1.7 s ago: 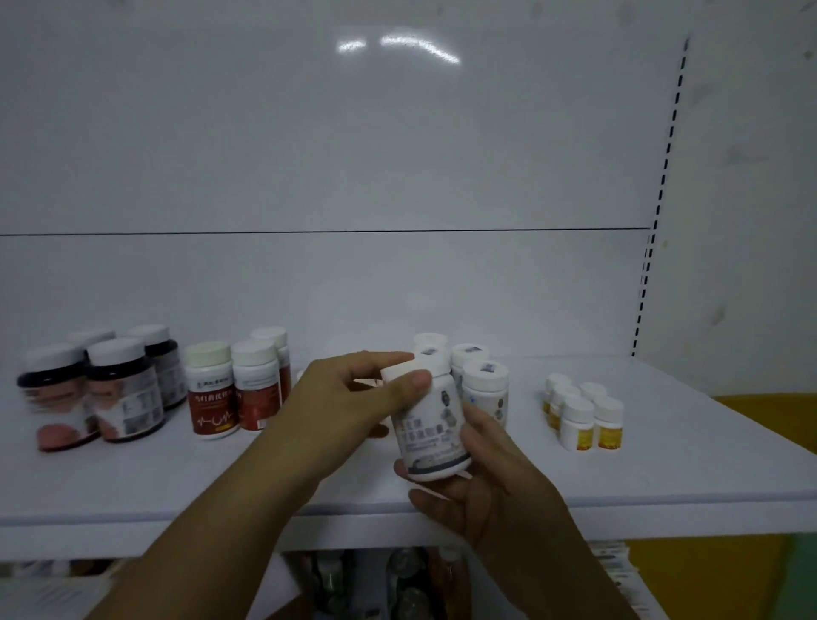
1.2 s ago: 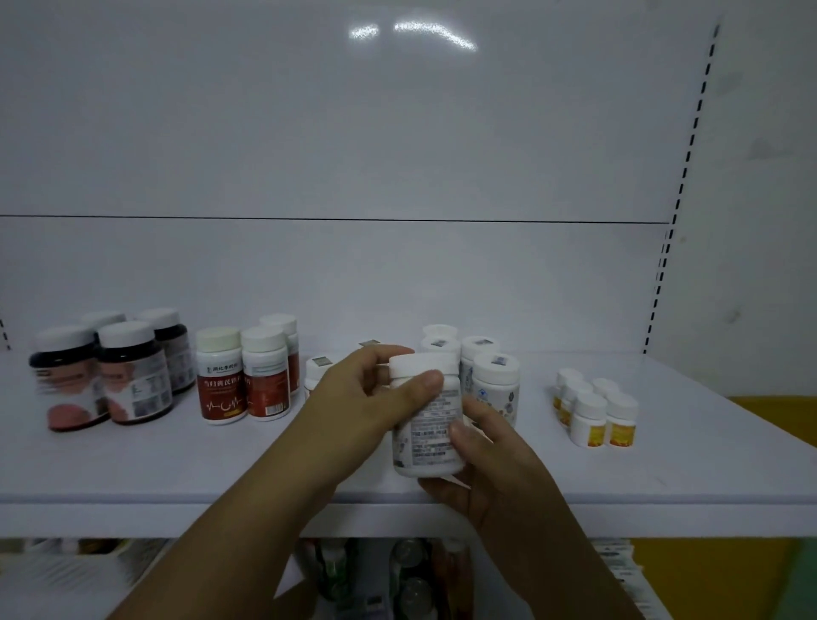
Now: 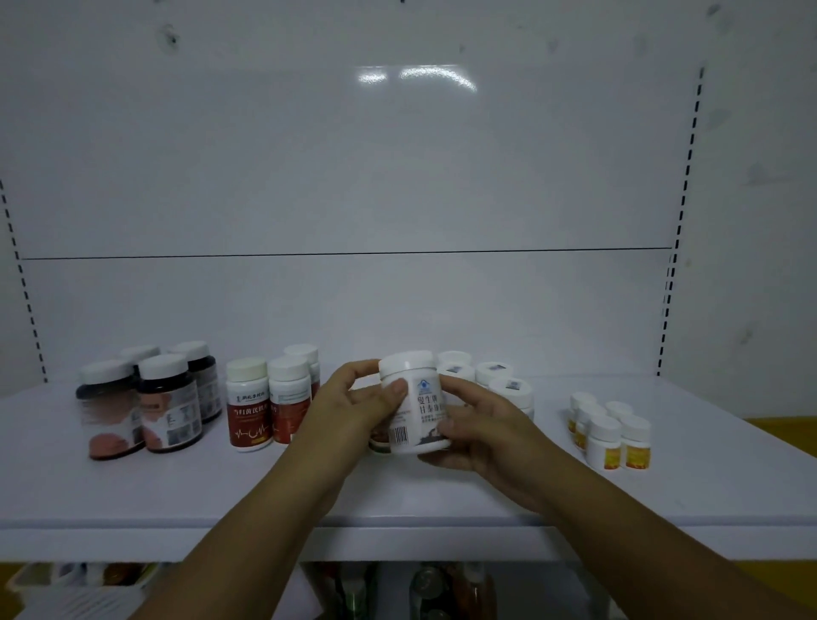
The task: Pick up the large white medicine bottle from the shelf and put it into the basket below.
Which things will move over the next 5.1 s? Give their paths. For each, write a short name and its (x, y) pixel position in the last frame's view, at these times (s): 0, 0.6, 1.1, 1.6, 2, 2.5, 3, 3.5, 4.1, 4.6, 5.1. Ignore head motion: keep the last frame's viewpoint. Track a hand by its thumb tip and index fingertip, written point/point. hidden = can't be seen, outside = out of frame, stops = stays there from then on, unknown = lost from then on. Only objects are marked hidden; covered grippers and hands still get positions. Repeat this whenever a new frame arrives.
large white medicine bottle: (412, 403) (432, 433) (464, 417) stops
large white medicine bottle: (493, 373) (493, 373) (486, 375) (471, 324) (431, 402) (417, 418) (418, 422) (419, 425) (428, 435) (479, 341) (494, 365)
left hand: (403, 385)/(398, 364) (429, 468)/(423, 405) (473, 434)/(454, 394) (429, 369)/(415, 348) (394, 394)/(441, 391) (393, 426)/(425, 412) (414, 449)/(422, 415) (416, 445)/(421, 425) (407, 441)/(454, 462) (472, 411)/(440, 354) (447, 376)/(470, 354)
right hand: (428, 430)/(415, 384) (423, 484)/(424, 396) (489, 375)/(496, 369) (478, 284)/(476, 295) (443, 363)/(423, 351) (420, 375)/(405, 363) (423, 373)/(413, 361) (437, 392)/(424, 362) (437, 378)/(418, 401) (489, 303)/(478, 309) (489, 368)/(490, 351)

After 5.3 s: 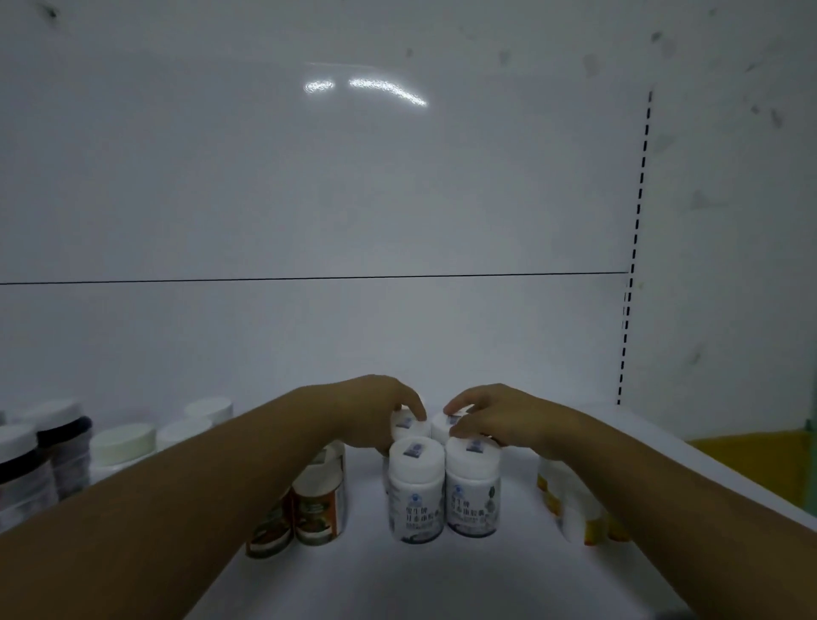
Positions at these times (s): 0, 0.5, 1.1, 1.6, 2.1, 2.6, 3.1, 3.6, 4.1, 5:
large white medicine bottle: (406, 430) (365, 360) (237, 456) (193, 449) (193, 460) (210, 475) (246, 535) (401, 369) (389, 446) (395, 448)
large white medicine bottle: (396, 415) (396, 415) (396, 415) (396, 415) (396, 415) (396, 415) (396, 415) (396, 415) (402, 394) (365, 500)
left hand: (402, 456)/(424, 416) (356, 330)/(370, 315) (199, 400)/(249, 380) (147, 414)/(180, 368) (139, 478)/(185, 368) (175, 491)/(222, 389) (244, 603)/(231, 439) (350, 369)/(354, 314) (389, 418)/(426, 378) (328, 486)/(349, 422)
right hand: (445, 427)/(438, 414) (411, 352)/(408, 329) (299, 466)/(251, 448) (216, 502)/(241, 445) (184, 509)/(256, 434) (212, 536)/(263, 438) outside/(251, 486) (396, 342)/(413, 315) (391, 437)/(401, 428) (326, 613)/(366, 476)

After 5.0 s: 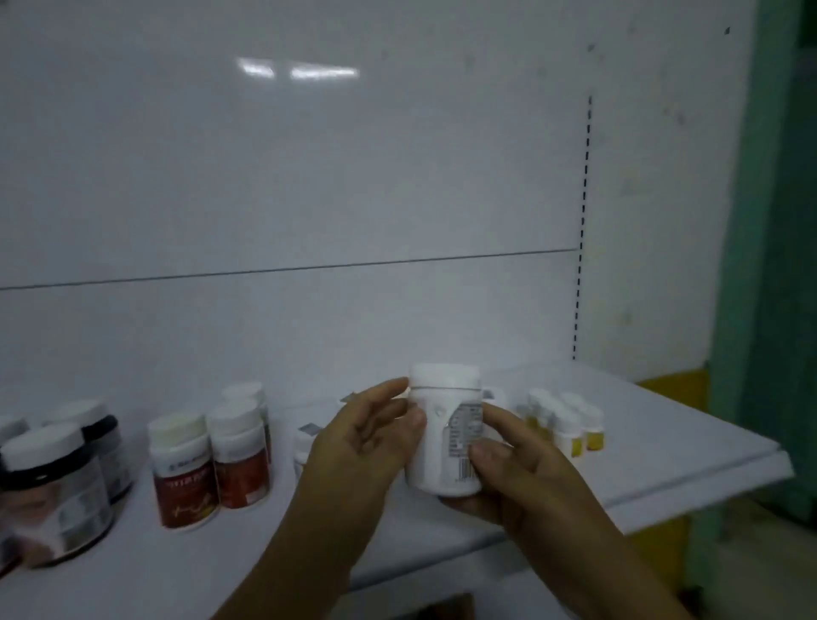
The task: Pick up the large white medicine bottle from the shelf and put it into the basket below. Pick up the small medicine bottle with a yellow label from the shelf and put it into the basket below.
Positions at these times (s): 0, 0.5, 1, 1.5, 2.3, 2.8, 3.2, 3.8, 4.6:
large white medicine bottle: (446, 428) outside outside outside hidden hidden hidden hidden hidden
small yellow-label medicine bottle: (592, 428) (592, 428) (592, 428) (592, 428) (592, 428) (592, 428) (592, 428) (626, 438) (511, 481)
left hand: (426, 417)/(419, 376) outside outside outside outside outside (598, 515)/(602, 477) (562, 476)/(568, 458) (485, 462)/(519, 492)
right hand: (467, 480)/(440, 413) outside outside outside outside outside/(690, 595) (625, 470)/(626, 418) (635, 423)/(634, 414) (538, 447)/(517, 460)

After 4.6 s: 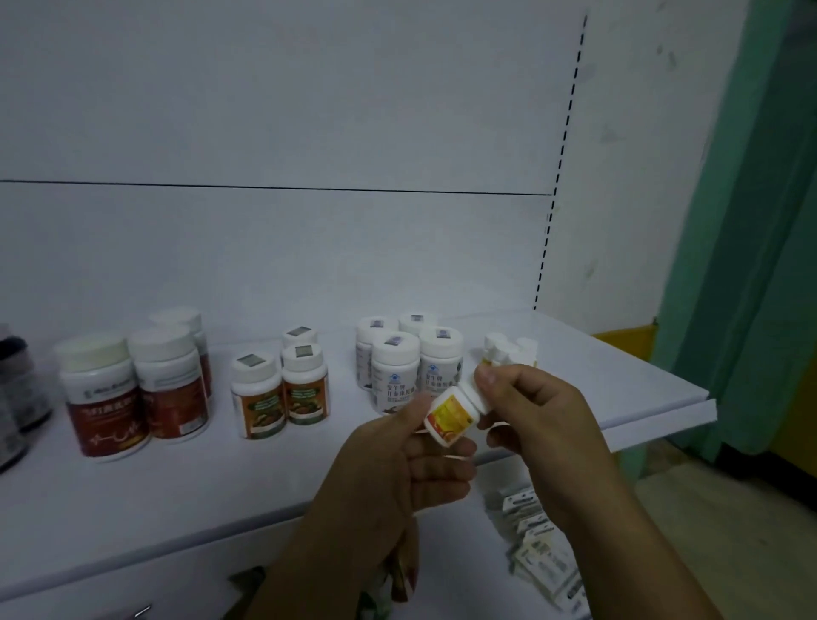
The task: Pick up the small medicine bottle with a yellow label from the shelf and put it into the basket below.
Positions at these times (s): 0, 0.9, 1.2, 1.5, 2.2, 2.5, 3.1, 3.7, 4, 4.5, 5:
small yellow-label medicine bottle: (454, 412) (474, 404) (480, 405) (483, 393) (555, 369) (545, 370) stops
small yellow-label medicine bottle: (516, 377) (516, 377) (516, 377) (516, 377) (516, 377) (515, 375) (523, 373) (472, 382) stops
left hand: (429, 393)/(462, 422) (460, 409)/(472, 398) (455, 405)/(483, 410) (464, 402)/(475, 399) (532, 363)/(539, 353) (536, 367)/(536, 338) (535, 346)/(536, 336) (495, 351)/(483, 351) (478, 360)/(467, 350) (491, 361)/(464, 347) (485, 362)/(464, 339)
right hand: (483, 375)/(462, 390) (492, 390)/(486, 372) (501, 379)/(489, 369) (509, 375)/(500, 359) (544, 376)/(559, 346) (537, 374)/(545, 353) (583, 374)/(570, 366) (513, 391)/(480, 431) (514, 400)/(454, 407) (542, 409)/(455, 387) (516, 386)/(448, 385)

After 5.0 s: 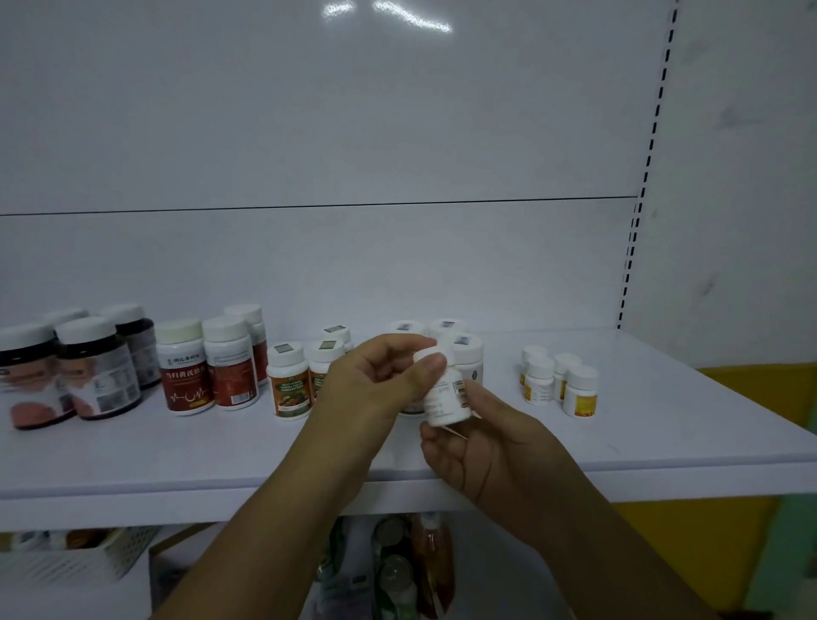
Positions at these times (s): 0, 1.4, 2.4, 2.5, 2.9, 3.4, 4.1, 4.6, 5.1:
small yellow-label medicine bottle: (442, 386) (551, 390) stops
small yellow-label medicine bottle: (567, 371) (568, 368) (385, 364) (371, 368) (332, 368) (342, 367) (560, 286) (560, 362) hidden
left hand: (440, 360)/(440, 338) (561, 394)/(537, 374) (361, 374)/(389, 373) (346, 379)/(383, 380) (296, 374)/(347, 365) (319, 368)/(342, 358) (509, 379)/(517, 373) (535, 397)/(536, 383) (532, 395)/(541, 392)
right hand: (464, 386)/(419, 382) (555, 361)/(560, 354) (396, 339)/(352, 313) (379, 344)/(334, 318) (336, 342)/(301, 329) (323, 332)/(311, 320) (570, 270)/(552, 257) (566, 358)/(549, 353) (520, 360)/(546, 360)

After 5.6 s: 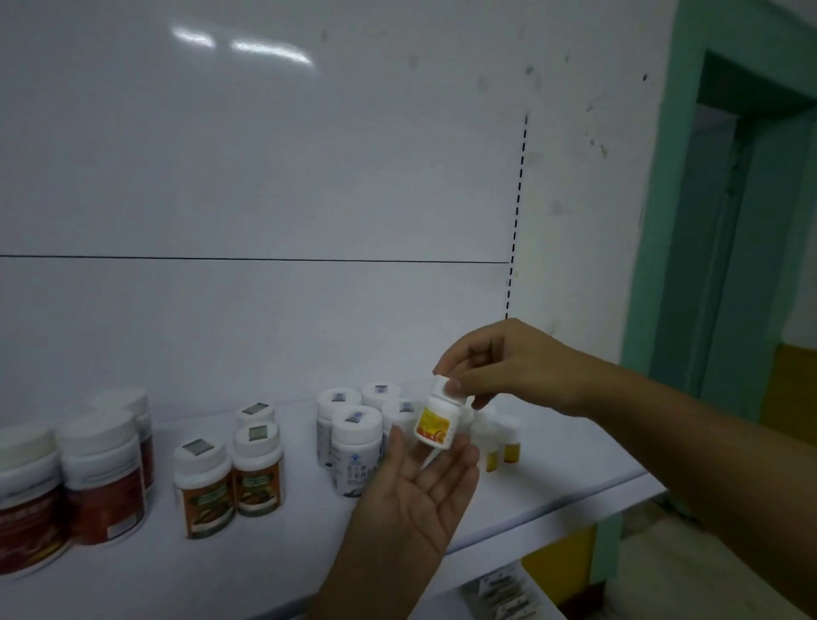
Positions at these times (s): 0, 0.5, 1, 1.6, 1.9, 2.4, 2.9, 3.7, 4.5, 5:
small yellow-label medicine bottle: (440, 413) (424, 462) (604, 593) outside outside outside outside hidden hidden hidden
small yellow-label medicine bottle: (455, 417) (455, 417) (455, 417) (455, 417) (455, 417) (455, 417) (455, 417) (455, 417) (450, 382) (600, 516)
left hand: (406, 419)/(454, 425) (409, 481)/(437, 465) (565, 588)/(609, 602) outside outside outside outside (528, 556)/(502, 499) (476, 533)/(489, 542) (583, 530)/(591, 495)
right hand: (446, 382)/(435, 378) (424, 413)/(414, 413) (613, 549)/(600, 541) outside outside outside outside (566, 488)/(565, 449) (454, 369)/(455, 358) (624, 505)/(607, 481)

